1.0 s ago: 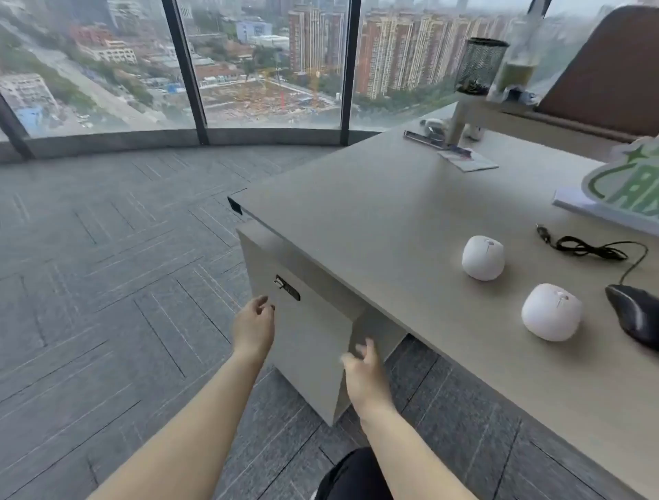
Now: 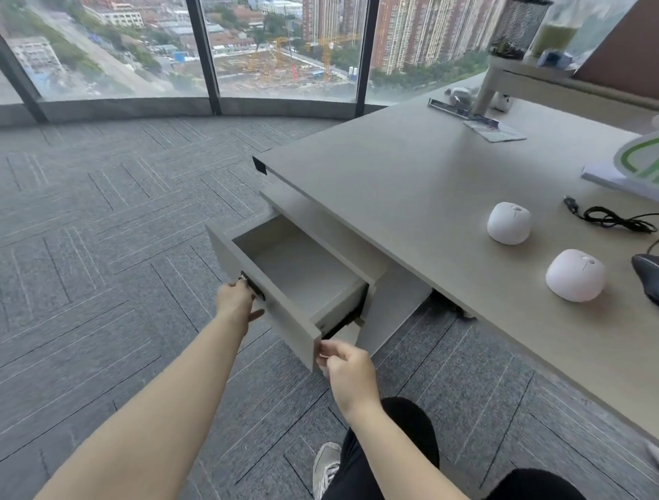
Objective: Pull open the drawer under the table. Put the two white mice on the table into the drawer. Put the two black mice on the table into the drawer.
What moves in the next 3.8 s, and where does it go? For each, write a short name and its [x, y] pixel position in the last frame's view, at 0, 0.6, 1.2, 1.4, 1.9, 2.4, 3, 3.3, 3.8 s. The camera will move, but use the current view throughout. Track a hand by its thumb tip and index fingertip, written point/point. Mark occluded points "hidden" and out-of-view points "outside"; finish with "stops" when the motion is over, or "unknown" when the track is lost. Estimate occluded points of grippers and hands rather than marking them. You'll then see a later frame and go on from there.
beige wooden drawer: [288, 276] [240, 325] stops
white wireless mouse: [509, 223] [509, 223] [509, 223] [509, 223] [509, 226] [264, 262] [239, 283] stops
white wireless mouse: [576, 275] [576, 275] [576, 275] [576, 275] [574, 284] [350, 287] [307, 282] [298, 300] [298, 300]
left hand: [244, 285]/[249, 287] [125, 360]/[144, 355] [336, 255]/[334, 236] [493, 247]/[487, 217] [517, 242]/[513, 218] [272, 273]/[260, 260] [249, 291]/[240, 293] [249, 265]/[255, 261] [536, 251]/[531, 240]
right hand: [332, 361]/[314, 345] [226, 467]/[193, 469] [514, 287]/[500, 258] [540, 270]/[561, 239] [561, 292]/[566, 269] [343, 299]/[339, 272] [289, 299]/[292, 286] [296, 269]/[298, 273] outside

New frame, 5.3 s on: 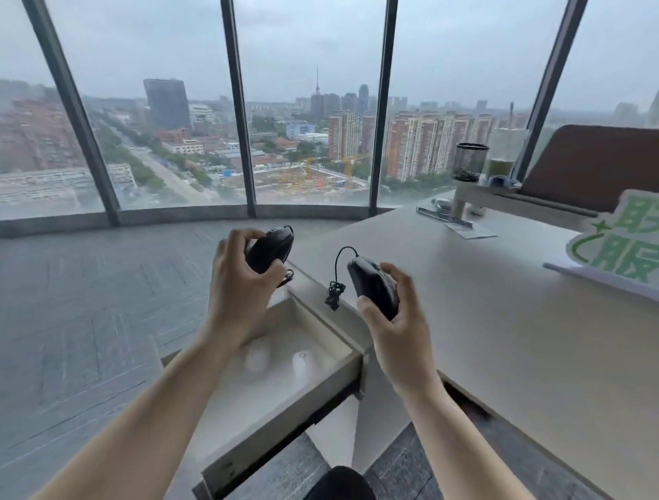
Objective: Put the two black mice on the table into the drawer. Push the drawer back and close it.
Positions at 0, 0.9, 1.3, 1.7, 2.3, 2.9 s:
beige wooden drawer: [270, 390] [270, 390] [270, 390] [243, 389] [263, 369] [305, 339]
black wired mouse: [269, 249] [203, 373] [194, 396] [194, 396] [194, 396] hidden
black wired mouse: [374, 287] [263, 385] [265, 388] [265, 388] [265, 388] hidden
left hand: [279, 263]/[268, 236] [225, 406]/[212, 391] [192, 354]/[193, 347] [139, 425]/[144, 411] [214, 407]/[216, 380] [301, 356]/[306, 334]
right hand: [361, 300]/[374, 267] [268, 396]/[270, 373] [255, 376]/[251, 379] [209, 494]/[205, 474] [242, 449]/[252, 453] [333, 377]/[365, 375]

